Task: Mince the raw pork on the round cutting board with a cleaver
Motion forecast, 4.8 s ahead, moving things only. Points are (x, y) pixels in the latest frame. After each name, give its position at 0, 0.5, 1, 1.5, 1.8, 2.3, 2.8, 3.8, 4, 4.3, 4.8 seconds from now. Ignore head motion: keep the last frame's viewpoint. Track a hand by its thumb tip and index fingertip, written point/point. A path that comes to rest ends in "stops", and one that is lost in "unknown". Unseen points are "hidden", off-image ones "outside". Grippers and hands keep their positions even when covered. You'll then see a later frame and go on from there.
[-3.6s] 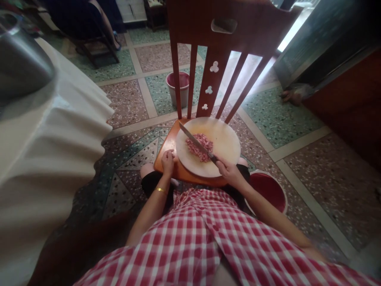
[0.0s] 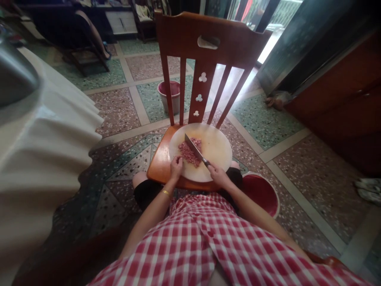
steel cleaver: (195, 148) (193, 133) (200, 118) (198, 140) (196, 115) (198, 137) (199, 142) (203, 135) (193, 136) (200, 151) (196, 144)
right hand: (209, 165)/(206, 159) (210, 160)/(208, 153) (213, 157)/(212, 149) (208, 157)/(207, 152) (211, 148)/(210, 135) (210, 154)/(208, 144) (211, 155)/(208, 146) (215, 142)/(212, 148) (208, 142)/(206, 143) (219, 160)/(216, 154) (209, 158)/(208, 148)

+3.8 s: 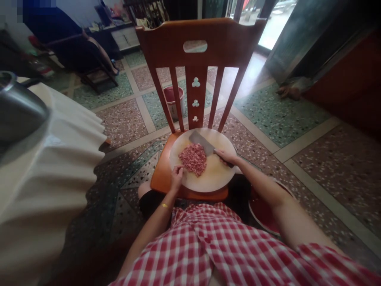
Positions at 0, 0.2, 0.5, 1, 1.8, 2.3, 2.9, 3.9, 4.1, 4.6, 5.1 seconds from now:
steel cleaver: (203, 143) (192, 145) (200, 161) (193, 155) (189, 158) (191, 159) (184, 137) (194, 159) (190, 140) (193, 164) (192, 159)
right hand: (216, 150)/(214, 155) (208, 151)/(207, 151) (220, 170)/(217, 163) (207, 170)/(207, 158) (205, 174)/(202, 162) (204, 174)/(201, 163) (204, 171)/(201, 159) (208, 177)/(204, 165) (208, 176)/(205, 163) (210, 181)/(206, 170) (209, 180)/(205, 169)

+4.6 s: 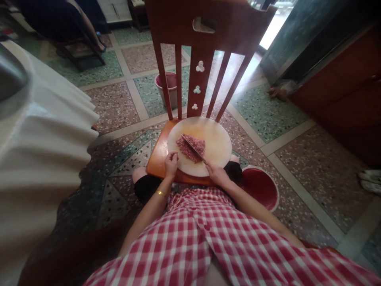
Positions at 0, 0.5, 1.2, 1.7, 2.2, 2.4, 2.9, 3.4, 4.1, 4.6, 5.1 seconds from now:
steel cleaver: (192, 148) (192, 143) (194, 148) (194, 135) (191, 139) (192, 144) (192, 132) (191, 151) (191, 144) (196, 109) (185, 124)
left hand: (176, 154)/(177, 153) (174, 154)/(176, 153) (175, 153)/(176, 152) (175, 154)/(176, 152) (177, 155)/(178, 154) (177, 155)/(178, 154) (177, 156)/(178, 155) (173, 154)/(174, 153) (168, 154)/(168, 153) (171, 155)/(172, 154) (169, 156)/(170, 155)
right hand: (207, 164)/(204, 154) (207, 163)/(204, 153) (209, 164)/(206, 155) (209, 162)/(207, 151) (206, 164)/(204, 153) (206, 164)/(204, 154) (208, 163)/(206, 151) (207, 167)/(204, 158) (209, 158)/(205, 149) (210, 153)/(210, 138) (200, 157)/(199, 145)

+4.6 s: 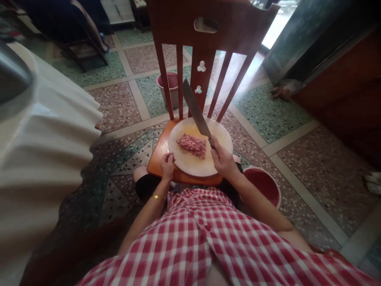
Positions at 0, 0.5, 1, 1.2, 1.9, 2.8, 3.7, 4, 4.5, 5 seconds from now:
steel cleaver: (196, 110) (186, 125) (189, 145) (188, 121) (206, 145) (208, 139) (216, 149) (206, 145) (189, 131) (188, 123)
left hand: (172, 155)/(173, 154) (170, 157)/(171, 155) (170, 157)/(171, 156) (170, 157)/(171, 156) (163, 141)/(164, 142) (186, 155)/(189, 150) (166, 138)/(167, 138) (179, 153)/(181, 152) (179, 154)/(182, 152) (175, 154)/(178, 152)
right hand: (210, 154)/(211, 138) (201, 158)/(199, 146) (203, 163)/(200, 151) (202, 157)/(201, 144) (216, 168)/(217, 159) (217, 164)/(220, 154) (221, 170)/(226, 165) (210, 163)/(213, 158) (203, 152)/(201, 140) (202, 152)/(201, 138)

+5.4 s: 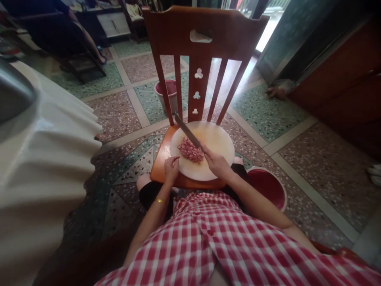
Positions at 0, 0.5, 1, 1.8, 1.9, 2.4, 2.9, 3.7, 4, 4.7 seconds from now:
steel cleaver: (188, 132) (187, 132) (188, 153) (191, 153) (189, 144) (186, 135) (194, 147) (196, 150) (197, 145) (198, 134)
right hand: (204, 158)/(202, 146) (204, 163)/(202, 151) (204, 167)/(200, 157) (206, 168)/(202, 158) (206, 166)/(202, 155) (207, 165)/(204, 154) (209, 163)/(206, 154) (209, 164)/(206, 154) (210, 160)/(207, 150) (212, 142)/(208, 144)

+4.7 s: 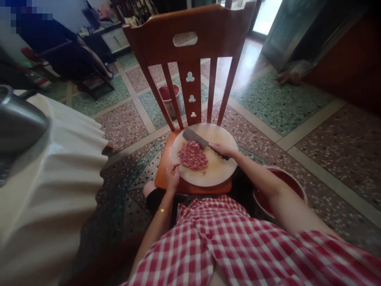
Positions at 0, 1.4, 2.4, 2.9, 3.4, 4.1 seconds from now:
steel cleaver: (196, 138) (191, 154) (188, 148) (198, 156) (202, 151) (194, 170)
left hand: (177, 167)/(180, 165) (176, 171)/(180, 167) (177, 170)/(181, 167) (179, 170)/(182, 167) (179, 170)/(182, 167) (171, 175)/(174, 172)
right hand: (211, 145)/(209, 147) (207, 170)/(202, 159) (207, 170)/(205, 159) (214, 170)/(211, 160) (219, 172)/(217, 162) (216, 173)/(216, 168)

